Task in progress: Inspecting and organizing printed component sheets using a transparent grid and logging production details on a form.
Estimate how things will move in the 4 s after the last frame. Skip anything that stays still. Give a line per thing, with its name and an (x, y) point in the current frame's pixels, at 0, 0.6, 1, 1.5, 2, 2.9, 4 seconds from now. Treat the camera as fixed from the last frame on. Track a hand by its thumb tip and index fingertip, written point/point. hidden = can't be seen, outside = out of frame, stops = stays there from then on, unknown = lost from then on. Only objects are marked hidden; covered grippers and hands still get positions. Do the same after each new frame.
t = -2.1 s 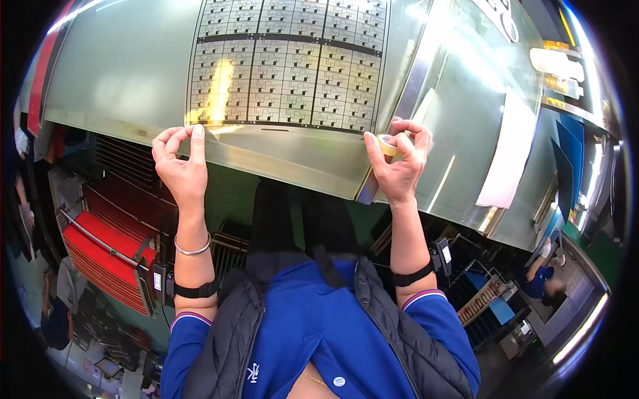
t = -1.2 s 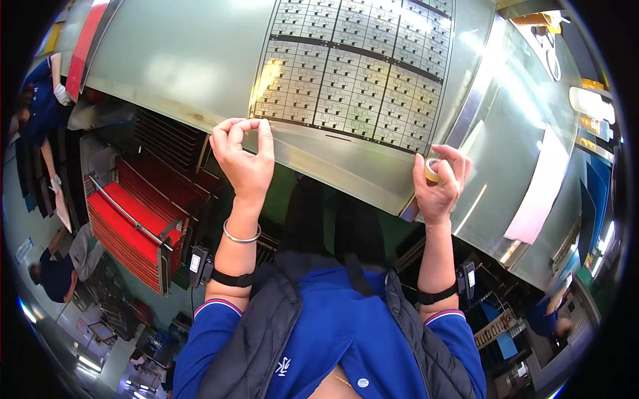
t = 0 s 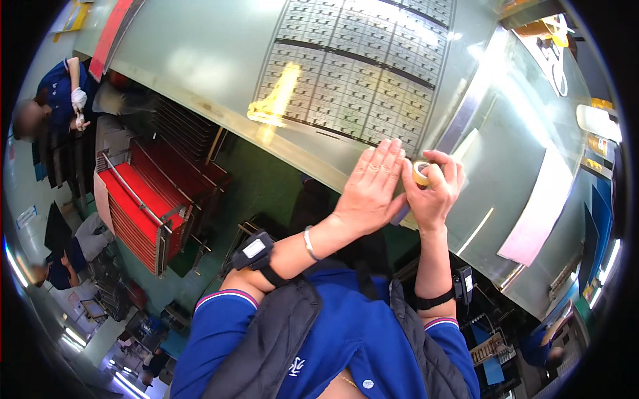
yellow tape roll: (422, 174) (444, 182) (438, 186) (404, 234) (414, 217) (370, 199) (451, 188)
left hand: (404, 197)/(399, 151) (385, 149)/(382, 146) (397, 154)/(386, 153) (404, 156)/(397, 151) (278, 144)/(265, 116) (316, 195)/(308, 149) (255, 118)/(252, 121)
right hand: (410, 163)/(423, 177) (427, 173)/(442, 187) (424, 175)/(437, 192) (399, 217)/(410, 232) (392, 202)/(415, 218) (342, 194)/(370, 206) (434, 174)/(444, 188)

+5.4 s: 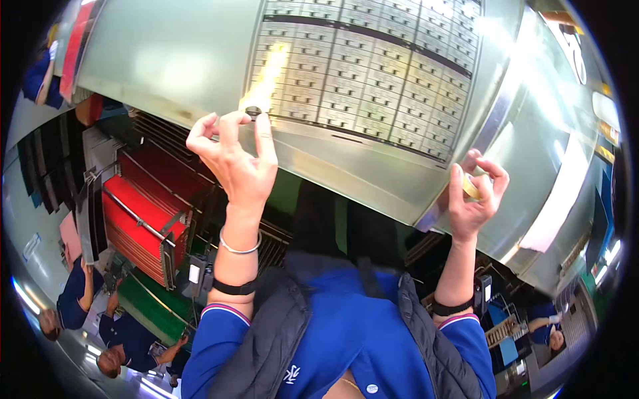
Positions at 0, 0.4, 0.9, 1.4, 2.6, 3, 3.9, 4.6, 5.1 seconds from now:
yellow tape roll: (470, 187) (465, 185) (459, 182) (455, 186) (520, 144) (551, 83) hidden hidden hidden
transparent film with black printed grid: (377, 35) (377, 35) (377, 35) (377, 35) (377, 35) (377, 35) outside hidden (274, 79)
left hand: (261, 119)/(243, 117) (302, 152)/(279, 115) (435, 204)/(434, 155) (428, 153)/(417, 151) (287, 138)/(257, 108) (243, 106)/(211, 96) (266, 72)/(241, 75) unknown
right hand: (455, 169)/(466, 181) (455, 168)/(468, 185) (446, 170)/(460, 188) (441, 172)/(450, 185) (519, 135)/(508, 141) (556, 80)/(561, 81) (524, 164)/(529, 155) (523, 202)/(529, 197) (404, 156)/(378, 144)

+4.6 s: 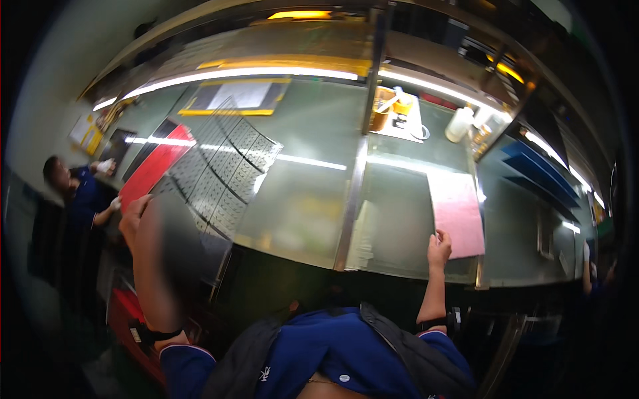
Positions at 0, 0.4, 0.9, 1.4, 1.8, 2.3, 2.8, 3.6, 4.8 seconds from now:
transparent film with black printed grid: (218, 175) (259, 211) (276, 188) (292, 153) hidden hidden hidden hidden hidden
blue circuit board panel: hidden hidden hidden hidden hidden hidden hidden (248, 376) outside
metal slotted rack of dark panels: hidden hidden outside (259, 396) (270, 389) (276, 377) stops
left hand: (147, 200)/(149, 199) (293, 267)/(290, 263) (255, 336)/(253, 333) (270, 350)/(268, 355) (257, 336)/(259, 348) (276, 320)/(275, 329) (264, 374)/(264, 374) (248, 364)/(249, 367) outside
right hand: (430, 237)/(434, 231) (312, 230)/(309, 238) (314, 219)/(316, 214) (350, 194)/(340, 185) (356, 187)/(346, 177) (298, 231)/(290, 221) (293, 260)/(285, 247) (301, 266)/(294, 250) (301, 252)/(298, 228)

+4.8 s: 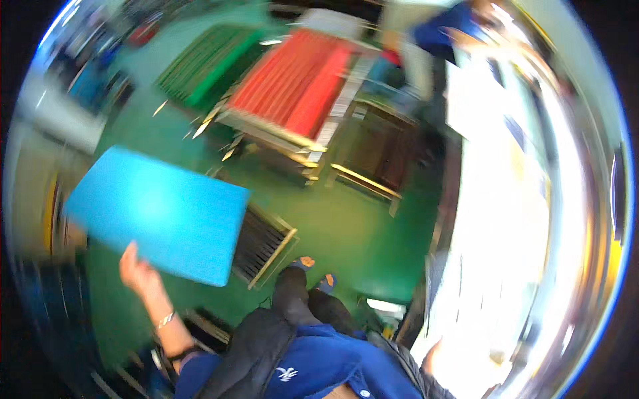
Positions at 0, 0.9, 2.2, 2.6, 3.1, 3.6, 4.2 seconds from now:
transparent film with black printed grid: hidden (484, 298) outside (481, 376) (533, 293) (503, 152) (471, 127)
blue circuit board panel: (160, 214) (393, 136) (479, 268) (484, 261) (408, 200) (304, 194) (291, 209)
left hand: (134, 247)/(132, 244) (313, 144)/(320, 134) (436, 278)/(441, 268) (442, 288)/(449, 277) (386, 246)/(388, 236) (300, 210)/(298, 204) (256, 216)/(253, 224)
right hand: (424, 324)/(444, 318) (431, 345)/(443, 335) outside outside (474, 388)/(479, 379) (515, 263)/(510, 248) (495, 253)/(486, 235)

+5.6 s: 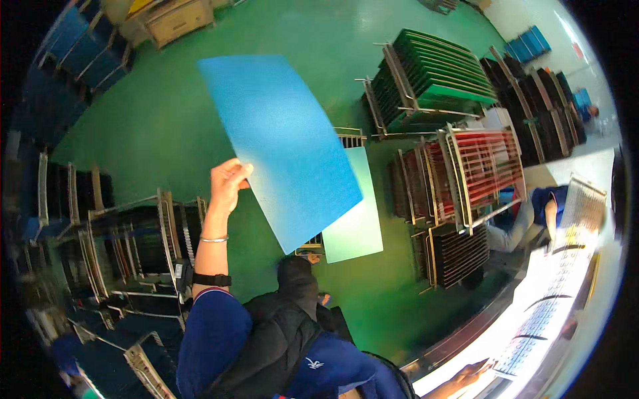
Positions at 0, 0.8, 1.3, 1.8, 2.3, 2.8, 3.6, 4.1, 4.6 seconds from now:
transparent film with black printed grid: (554, 279) outside outside outside outside outside outside outside hidden
blue circuit board panel: (283, 150) (563, 300) outside outside outside outside stops
left hand: (246, 170)/(245, 173) (518, 227)/(530, 214) (469, 381)/(468, 390) (397, 394)/outside (388, 398)/outside outside outside unknown
right hand: (478, 362)/(488, 356) outside outside outside outside outside outside unknown

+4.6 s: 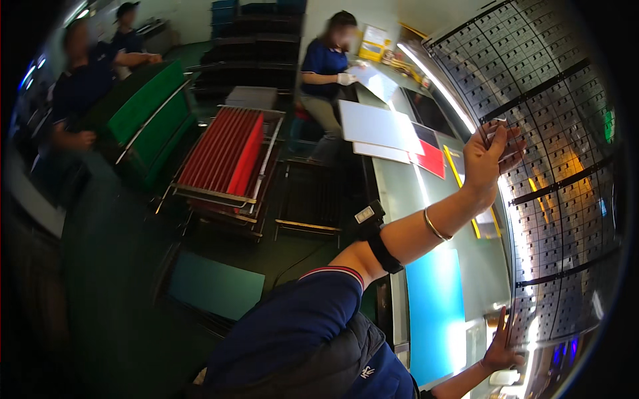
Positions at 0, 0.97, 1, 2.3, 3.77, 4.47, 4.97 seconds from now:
transparent film with black printed grid: (549, 170) (465, 259) (459, 266) (402, 324) (417, 304) (427, 284) (421, 301)
left hand: (501, 128)/(504, 126) (413, 190)/(418, 180) (417, 200)/(423, 188) unknown
right hand: (526, 363)/(533, 317) (447, 369)/(455, 368) (443, 372)/(450, 372) (414, 397)/(420, 396) (417, 398)/(423, 398) unknown

